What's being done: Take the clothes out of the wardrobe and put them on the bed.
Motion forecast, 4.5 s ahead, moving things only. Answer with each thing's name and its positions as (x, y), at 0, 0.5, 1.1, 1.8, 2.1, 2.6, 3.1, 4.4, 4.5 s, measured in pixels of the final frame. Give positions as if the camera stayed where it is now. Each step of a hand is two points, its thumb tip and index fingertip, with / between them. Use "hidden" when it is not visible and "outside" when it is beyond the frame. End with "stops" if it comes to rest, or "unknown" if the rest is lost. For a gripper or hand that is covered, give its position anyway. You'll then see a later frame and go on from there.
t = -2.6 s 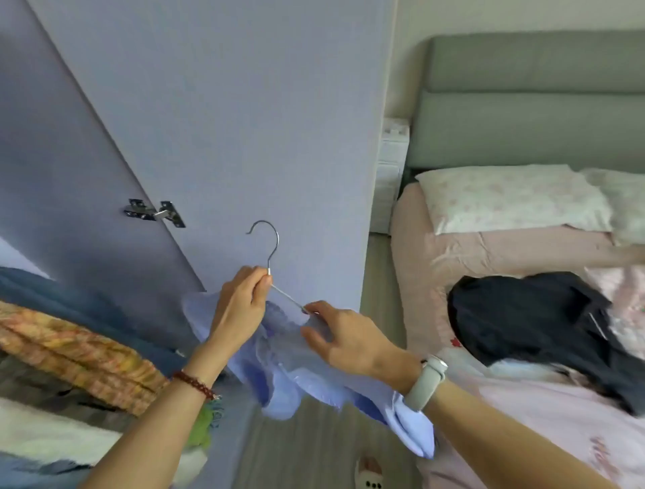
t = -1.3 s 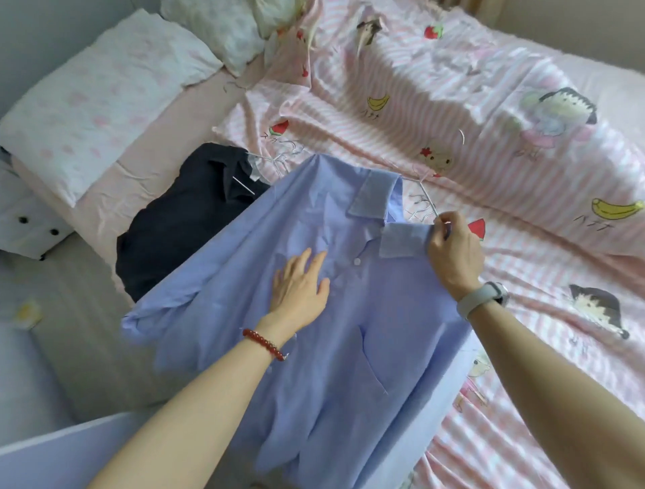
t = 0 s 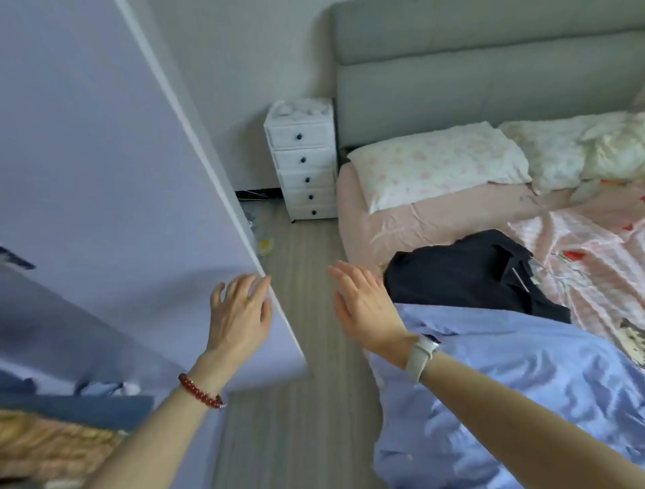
frayed denim jacket on hanger: (81, 410) (81, 410) (1, 393) outside (52, 343) (209, 357) (333, 355) (477, 299) (478, 300)
left hand: (261, 306)/(263, 284) outside outside outside outside (46, 289)/(68, 300) (316, 268)/(315, 284) (455, 275)/(449, 261) (446, 265)/(436, 254)
right hand: (338, 294)/(333, 272) outside outside outside outside (151, 330)/(162, 316) (389, 292)/(390, 299) (591, 302)/(595, 304) (576, 293)/(590, 289)

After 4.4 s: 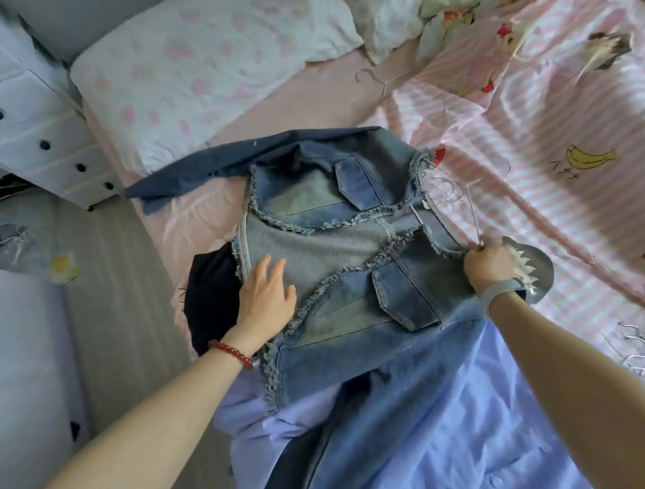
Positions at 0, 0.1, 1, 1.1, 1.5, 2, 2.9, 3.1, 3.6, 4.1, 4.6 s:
left hand: (291, 282)/(278, 254) (276, 264)/(257, 245) (242, 293)/(243, 292) (241, 307)/(237, 301) (154, 351)/(150, 327) outside unknown
right hand: (478, 244)/(483, 239) (458, 237)/(474, 220) (290, 256)/(285, 254) (295, 288)/(291, 278) (207, 315)/(203, 286) outside unknown

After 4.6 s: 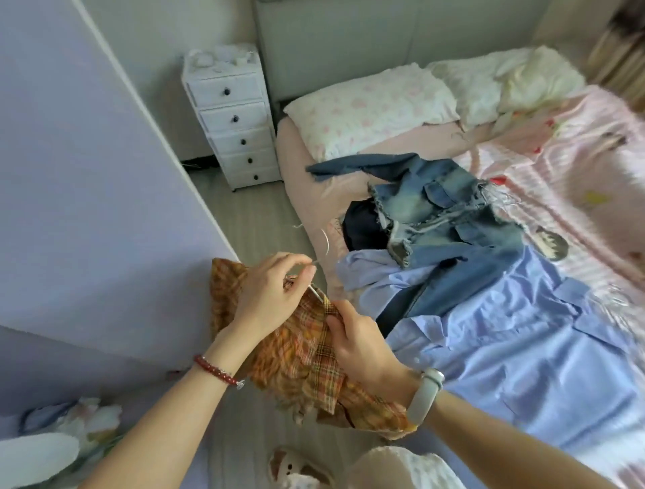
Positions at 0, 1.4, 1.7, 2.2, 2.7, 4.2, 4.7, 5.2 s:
orange plaid shirt on hanger: (302, 358) (489, 376) (473, 347) stops
blue and white crochet top on hanger: (35, 456) (35, 456) (35, 456) (35, 456) (35, 456) (104, 367) (271, 337) (349, 278)
left hand: (314, 267)/(310, 263) (535, 330)/(536, 314) (532, 278)/(531, 263) (290, 313)/(286, 297) outside outside (153, 315)/(165, 321) (365, 157)/(365, 154)
right hand: (326, 310)/(323, 304) (605, 335)/(620, 330) (596, 294)/(607, 283) (359, 302)/(351, 287) outside outside (260, 281)/(274, 278) (439, 197)/(436, 204)

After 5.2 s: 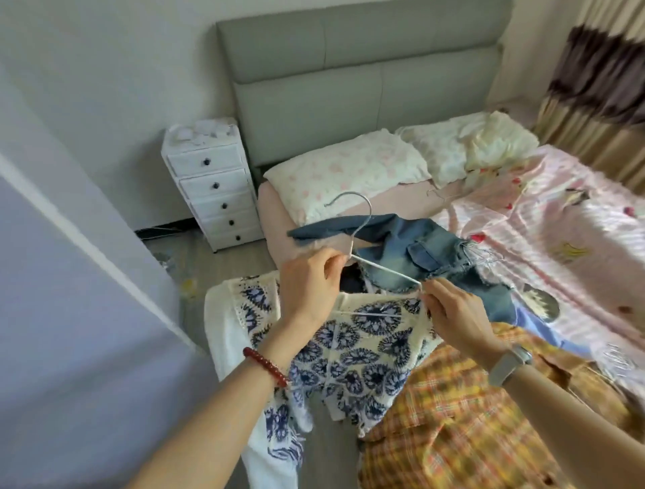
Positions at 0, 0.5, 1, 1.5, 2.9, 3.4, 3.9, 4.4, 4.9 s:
blue and white crochet top on hanger: (338, 353) (405, 277) (399, 293) (398, 279) hidden hidden hidden hidden (404, 263)
left hand: (343, 255)/(342, 249) (416, 265)/(408, 246) (451, 322)/(438, 310) (427, 285)/(415, 280) unknown
right hand: (424, 288)/(421, 292) (500, 245)/(495, 254) (508, 283)/(513, 280) (467, 275)/(465, 273) outside unknown

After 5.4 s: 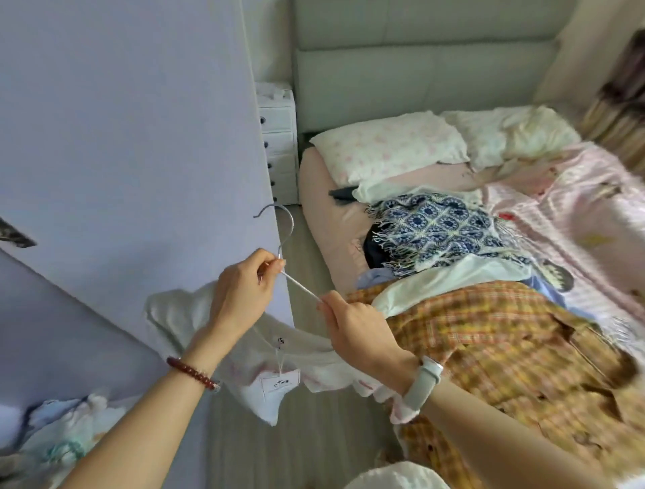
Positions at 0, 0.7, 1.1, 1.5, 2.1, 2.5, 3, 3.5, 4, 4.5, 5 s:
white paw-print T-shirt on hanger: (287, 358) (562, 374) (548, 390) (519, 394) (538, 387) (527, 369) stops
left hand: (278, 259)/(273, 268) (565, 304)/(563, 289) (539, 352)/(541, 337) (507, 362)/(509, 342) (514, 356)/(517, 336) (497, 312)/(501, 292) (301, 313)/(299, 288) outside outside outside outside
right hand: (320, 299)/(322, 301) outside outside (634, 389)/(632, 381) outside (573, 318)/(577, 305) (368, 287)/(356, 272) outside outside outside outside

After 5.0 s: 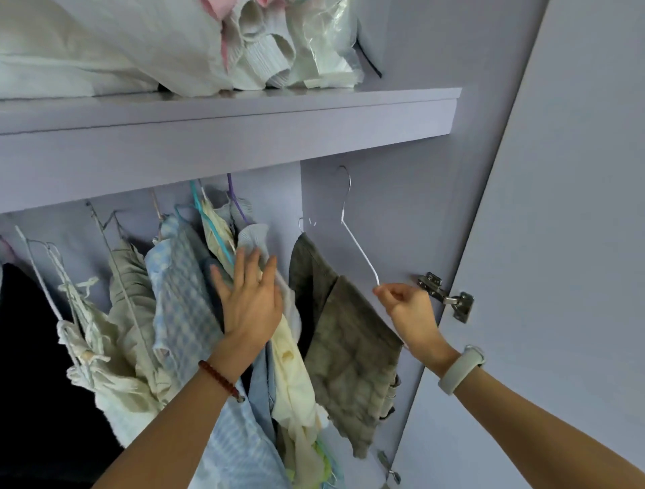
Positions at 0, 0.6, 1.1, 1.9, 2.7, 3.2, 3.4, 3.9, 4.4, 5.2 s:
camouflage trousers on hanger: (343, 348) outside outside outside outside outside outside outside outside hidden
left hand: (273, 283)/(270, 255) (507, 436)/(523, 465) outside outside outside outside outside outside outside (278, 317)/(279, 300)
right hand: (375, 286)/(377, 300) outside unknown

